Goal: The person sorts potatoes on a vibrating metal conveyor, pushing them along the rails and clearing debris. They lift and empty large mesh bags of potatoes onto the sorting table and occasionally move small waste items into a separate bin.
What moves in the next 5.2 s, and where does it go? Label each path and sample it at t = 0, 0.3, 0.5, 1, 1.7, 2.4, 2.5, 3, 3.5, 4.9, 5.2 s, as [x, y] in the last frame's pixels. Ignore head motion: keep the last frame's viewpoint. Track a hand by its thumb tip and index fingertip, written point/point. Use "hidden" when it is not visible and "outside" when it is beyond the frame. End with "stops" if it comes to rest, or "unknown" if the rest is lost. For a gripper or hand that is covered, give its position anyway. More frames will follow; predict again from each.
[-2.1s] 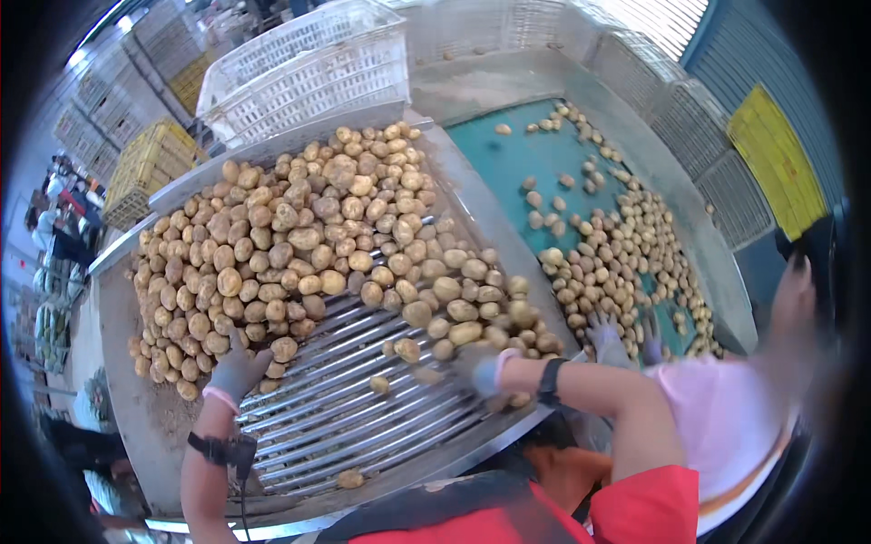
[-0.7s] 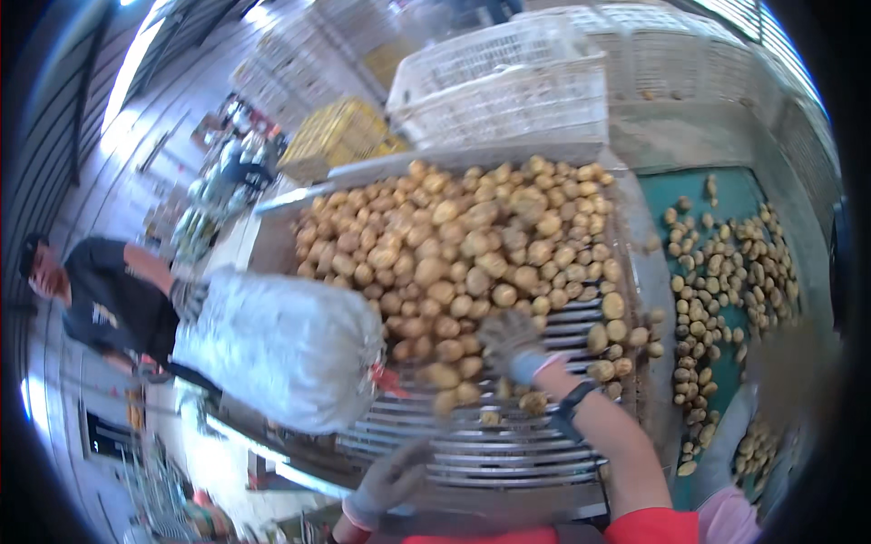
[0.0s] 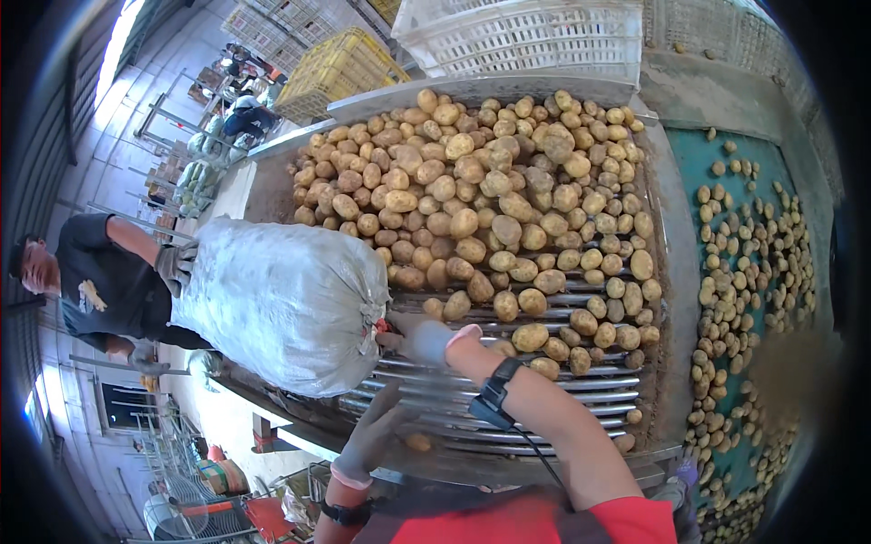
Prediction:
crumpled white paper: hidden hidden hidden hidden [449, 330] [305, 429] [302, 460] [347, 522] [290, 513] hidden hidden
pile of potatoes: [483, 211] [483, 211] [483, 211] [483, 211] [483, 211] [483, 211] [483, 211] [483, 211] [483, 211] [483, 211] [500, 231]
left hand: [400, 409]/[400, 387] [388, 400]/[387, 378] [397, 386]/[392, 371] [384, 473]/[385, 461] [298, 458]/[298, 444] [317, 437]/[306, 431] [304, 457]/[300, 456] [349, 517]/[337, 529] [312, 523]/[296, 523] [276, 437]/[276, 413] [403, 320]/[403, 254]
right hand: [381, 334]/[386, 330] [445, 376]/[446, 369] [460, 345]/[465, 351] [450, 317]/[451, 309] [461, 322]/[465, 304] [339, 449]/[329, 433] [332, 444]/[315, 427] [400, 422]/[393, 398] [385, 423]/[376, 405] [436, 406]/[425, 398] [474, 388]/[455, 367]

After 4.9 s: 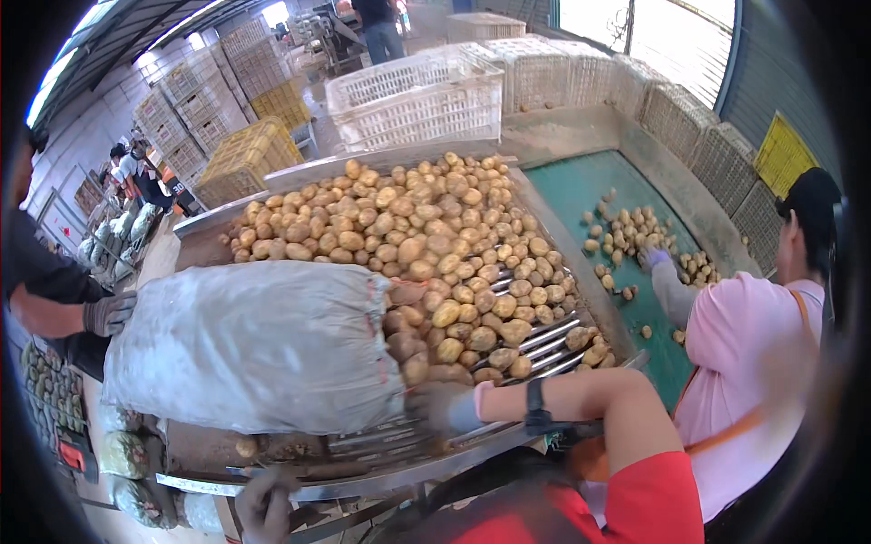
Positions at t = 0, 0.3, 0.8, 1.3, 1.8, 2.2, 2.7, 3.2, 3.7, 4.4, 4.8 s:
pale grey woven sack: [259, 348] [258, 329] [269, 326] [269, 326] [259, 336] [304, 335] [257, 338] [180, 332] stops
pile of potatoes: [429, 252] [447, 240] [451, 226] [438, 218] [415, 227] [438, 229] [431, 247] [422, 265] [433, 264] [378, 260] [446, 258]
left hand: [287, 493]/[279, 461] [398, 311]/[386, 255] [441, 265]/[417, 237] [558, 384]/[555, 365] [341, 441]/[327, 411] [334, 448]/[324, 416] [331, 460]/[321, 430] [317, 439]/[297, 416] [401, 346]/[375, 339] [394, 318]/[379, 289] [192, 296]/[183, 278]
right hand: [429, 422]/[414, 421] [453, 397]/[428, 385] [549, 284]/[528, 270] [499, 300]/[484, 282] [544, 253]/[543, 252] [567, 237]/[562, 230] [515, 336]/[502, 308] [448, 320]/[441, 318] [440, 407]/[423, 394] [506, 201]/[509, 172] [424, 225]/[450, 178]

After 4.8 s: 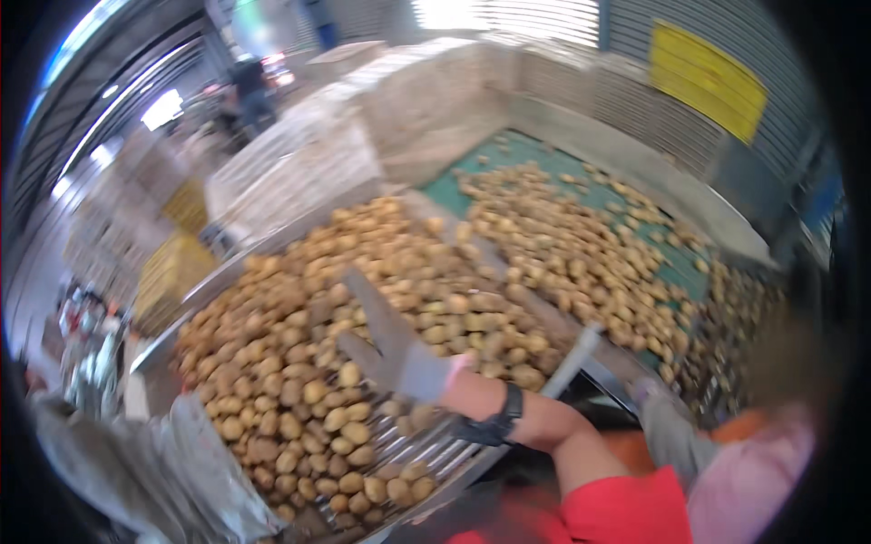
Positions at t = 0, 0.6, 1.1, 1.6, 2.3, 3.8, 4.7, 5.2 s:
pale grey woven sack: [157, 476] [153, 394] [200, 321] [242, 385] [203, 339] [226, 360] [244, 513] outside
left hand: [161, 441]/[147, 425] [177, 406]/[168, 391] [186, 339]/[176, 317] [175, 427]/[161, 406] [121, 328]/[116, 301] [229, 390]/[197, 371] outside outside
right hand: [333, 332]/[345, 264] [286, 444]/[276, 360] [236, 352]/[257, 267] [260, 439]/[224, 373] [112, 315]/[71, 227] [248, 391]/[227, 350] outside outside

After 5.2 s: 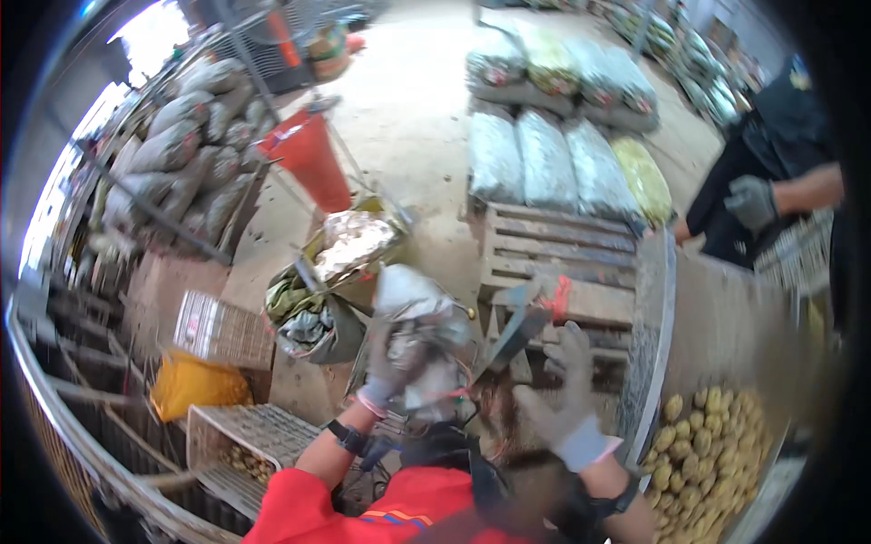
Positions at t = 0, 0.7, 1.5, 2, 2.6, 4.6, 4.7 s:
pile of potatoes: [708, 462] [708, 462] [657, 531] [647, 540] [649, 527] [671, 495] [673, 494]
left hand: [424, 359]/[413, 324] [650, 447]/[695, 408] outside/[665, 535] outside [651, 522]/[684, 517] outside/[640, 536] outside
right hand: [525, 393]/[560, 346] [632, 541]/[655, 532] outside outside outside outside outside

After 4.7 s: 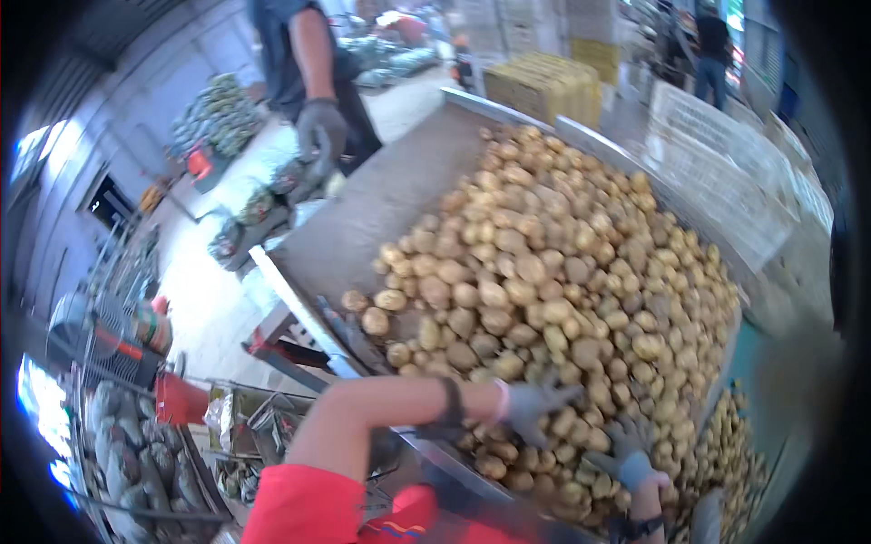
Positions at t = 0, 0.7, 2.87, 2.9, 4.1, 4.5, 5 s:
pile of potatoes: [565, 306] [564, 314] [630, 335] [632, 337] [622, 332] stops
left hand: [543, 450]/[586, 380] [405, 256]/[391, 222] [537, 388]/[550, 347] [536, 384]/[551, 352] [554, 430]/[557, 392] [560, 422]/[566, 393] [571, 398]/[558, 382]
right hand: [589, 460]/[607, 432] [595, 458]/[618, 432] [639, 360]/[644, 344] [641, 356]/[646, 341] [571, 420]/[577, 385] [583, 391]/[568, 387] [573, 403]/[582, 374]

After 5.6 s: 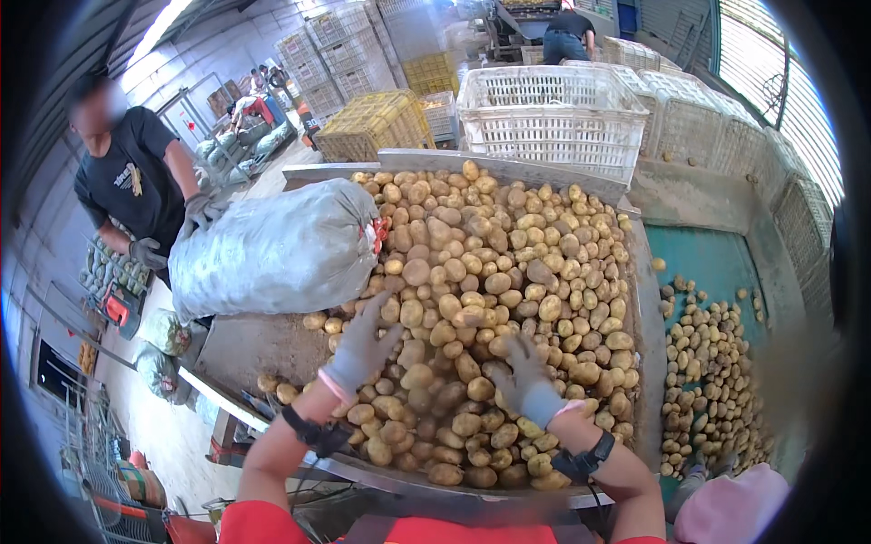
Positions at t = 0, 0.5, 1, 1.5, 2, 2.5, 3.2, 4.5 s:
pile of potatoes: [483, 313] [484, 309] [484, 309] [484, 309] [484, 309] [484, 309] [513, 324] [499, 321]
pale blue tied potato sack: [275, 250] [280, 244] [289, 243] [286, 243] [287, 241] [287, 251] [290, 257] [296, 256]
left hand: [398, 332]/[388, 296] [359, 228]/[361, 219] [380, 228]/[379, 219] [379, 239]/[371, 233] [389, 241]/[382, 243] [360, 305]/[364, 306] [361, 278]/[364, 258] [353, 278]/[363, 239]
right hand: [492, 376]/[504, 339] [488, 407]/[490, 372] [485, 412]/[488, 373] [484, 413]/[488, 376] [482, 413]/[486, 376] [484, 409]/[487, 374] [477, 401]/[480, 369] [668, 341]/[658, 326]

